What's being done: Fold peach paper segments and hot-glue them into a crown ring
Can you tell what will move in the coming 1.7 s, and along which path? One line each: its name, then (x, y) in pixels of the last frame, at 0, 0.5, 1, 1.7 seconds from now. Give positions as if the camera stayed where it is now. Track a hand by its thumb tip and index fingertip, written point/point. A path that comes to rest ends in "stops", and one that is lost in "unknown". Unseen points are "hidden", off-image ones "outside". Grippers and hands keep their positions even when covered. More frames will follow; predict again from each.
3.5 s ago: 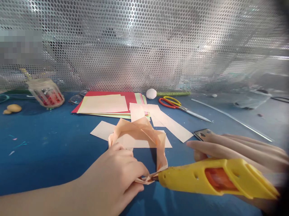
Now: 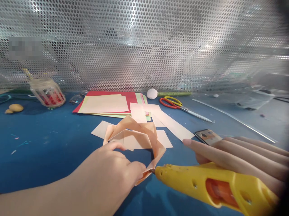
yellow hot glue gun: (217, 188) (219, 198) (214, 190) (218, 185)
left hand: (131, 172)/(140, 184) (132, 164)/(133, 179) (133, 174)/(146, 167) (132, 176)/(154, 166)
right hand: (212, 171)/(187, 146) (213, 181)/(188, 152) (208, 167)/(189, 155) (204, 159)/(190, 156)

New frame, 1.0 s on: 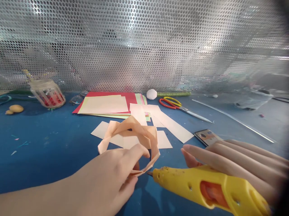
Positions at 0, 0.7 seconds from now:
yellow hot glue gun: (211, 190) (215, 184)
left hand: (132, 174)/(145, 167) (131, 176)/(152, 166)
right hand: (205, 167)/(187, 155) (201, 159)/(188, 156)

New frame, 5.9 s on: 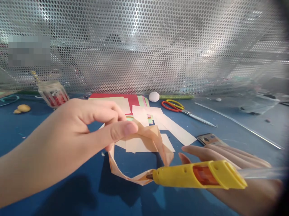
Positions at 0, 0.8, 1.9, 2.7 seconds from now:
left hand: (135, 118)/(115, 138) (132, 174)/(129, 167) (102, 102)/(95, 69) (151, 167)/(144, 117)

